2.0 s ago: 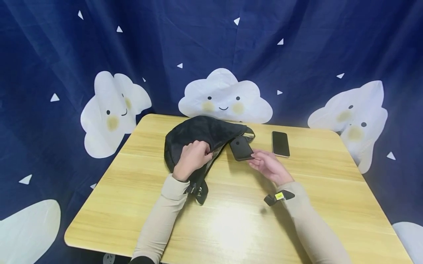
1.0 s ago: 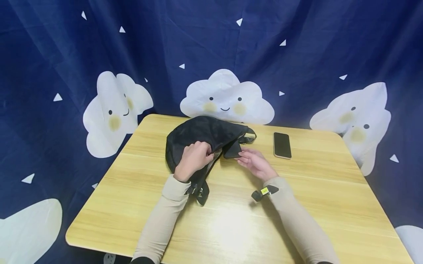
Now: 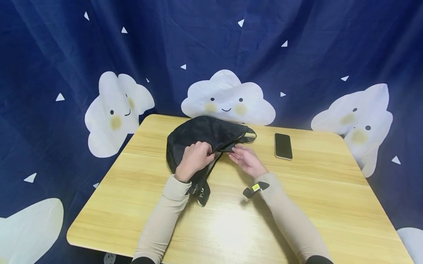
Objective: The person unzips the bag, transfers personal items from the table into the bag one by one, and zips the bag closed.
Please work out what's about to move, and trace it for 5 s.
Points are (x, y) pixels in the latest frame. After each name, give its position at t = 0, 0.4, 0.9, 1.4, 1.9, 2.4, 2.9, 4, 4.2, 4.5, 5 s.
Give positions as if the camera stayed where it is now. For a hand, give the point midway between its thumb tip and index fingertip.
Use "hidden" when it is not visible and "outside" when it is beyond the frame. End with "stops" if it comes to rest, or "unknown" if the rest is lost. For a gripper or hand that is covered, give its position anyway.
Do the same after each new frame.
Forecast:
right hand: (231, 147) (230, 145) (228, 142) (229, 141) (228, 139) (228, 140) (224, 137) (220, 141) (220, 142) (219, 143) (227, 147)

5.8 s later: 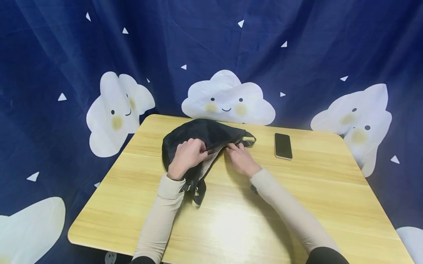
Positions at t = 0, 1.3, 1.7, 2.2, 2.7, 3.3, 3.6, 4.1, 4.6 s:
right hand: (226, 154) (292, 141) (294, 152) (287, 153) (282, 155) (282, 155) (282, 156) (281, 156) (286, 158)

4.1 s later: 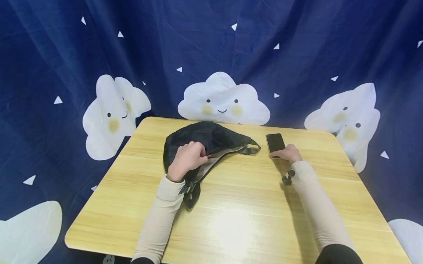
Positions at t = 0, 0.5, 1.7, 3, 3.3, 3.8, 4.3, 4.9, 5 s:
black-screened smartphone: (276, 144) (274, 147) (276, 145) (272, 144) (270, 144) (264, 147) (257, 152) (247, 163) (246, 163)
right hand: (277, 155) (281, 156) (281, 151) (280, 151) (278, 152) (273, 155) (270, 160) (259, 168) (258, 169)

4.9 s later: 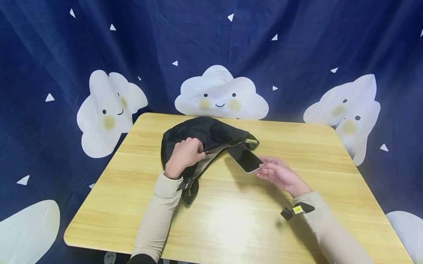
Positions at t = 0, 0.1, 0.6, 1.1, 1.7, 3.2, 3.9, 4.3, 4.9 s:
black-screened smartphone: (245, 158) (244, 159) (237, 158) (235, 153) (233, 148) hidden hidden hidden hidden
right hand: (258, 164) (256, 164) (248, 163) (246, 158) (243, 152) (222, 143) (221, 143) (217, 144) (227, 145)

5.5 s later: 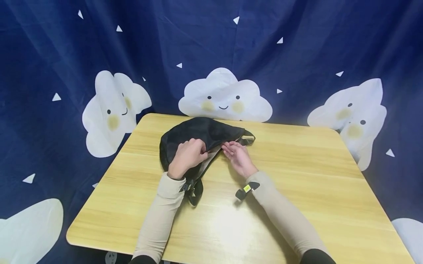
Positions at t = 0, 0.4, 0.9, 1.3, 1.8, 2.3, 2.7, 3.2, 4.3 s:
black shoulder bag: (198, 136) (196, 137) (196, 138) (195, 143) (196, 144) (193, 143) (194, 144) (198, 145) (230, 142)
left hand: (203, 155) (203, 156) (201, 156) (191, 162) (169, 181) (175, 185) (175, 183) (171, 181) (180, 159)
right hand: (228, 145) (227, 144) (232, 144) (245, 136) (248, 128) (239, 127) (242, 132) (248, 137) (275, 160)

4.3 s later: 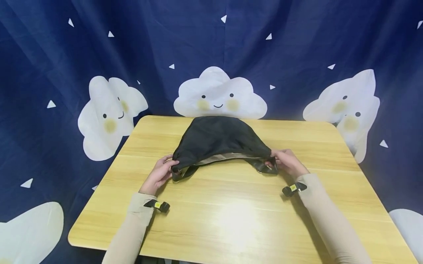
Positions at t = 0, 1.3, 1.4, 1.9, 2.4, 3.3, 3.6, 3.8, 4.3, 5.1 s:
left hand: (175, 159) (183, 154) (183, 154) (182, 156) (181, 153) (181, 154) (181, 156) stops
right hand: (268, 157) (264, 133) (253, 130) (207, 139) (191, 159) (188, 163) (188, 164) (187, 165) (189, 166) (192, 165)

